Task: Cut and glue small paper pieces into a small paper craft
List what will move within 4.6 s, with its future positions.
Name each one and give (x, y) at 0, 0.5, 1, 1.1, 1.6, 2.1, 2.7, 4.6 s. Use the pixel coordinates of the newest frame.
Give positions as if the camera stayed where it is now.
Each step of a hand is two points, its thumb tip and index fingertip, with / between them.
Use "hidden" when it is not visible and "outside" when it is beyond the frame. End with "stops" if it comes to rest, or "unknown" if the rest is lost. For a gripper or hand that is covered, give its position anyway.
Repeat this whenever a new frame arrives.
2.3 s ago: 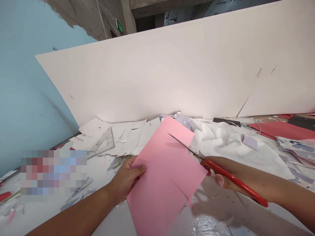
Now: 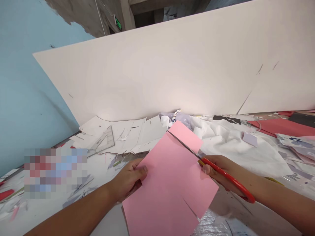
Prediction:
red-handled scissors: (205, 162) (207, 164) (204, 166) (204, 165) (203, 164) (204, 163) (198, 153) (207, 167)
large pink paper sheet: (167, 185) (168, 188) (170, 192) (170, 193) (170, 193) (165, 200) (170, 209) (178, 215)
small pink paper rectangle: hidden hidden hidden hidden hidden (182, 150) (182, 150) (152, 150)
left hand: (149, 166)/(155, 162) (150, 170)/(157, 164) (152, 173)/(158, 168) (152, 173)/(158, 168) (152, 173)/(158, 168) (151, 179)/(152, 180) (156, 192)/(159, 183) (147, 157)/(149, 167)
right hand: (194, 163)/(211, 174) (202, 168)/(209, 179) (199, 170)/(212, 179) (199, 167)/(213, 177) (194, 165)/(211, 178) (195, 166)/(210, 174) (198, 160)/(208, 162) (199, 176)/(192, 168)

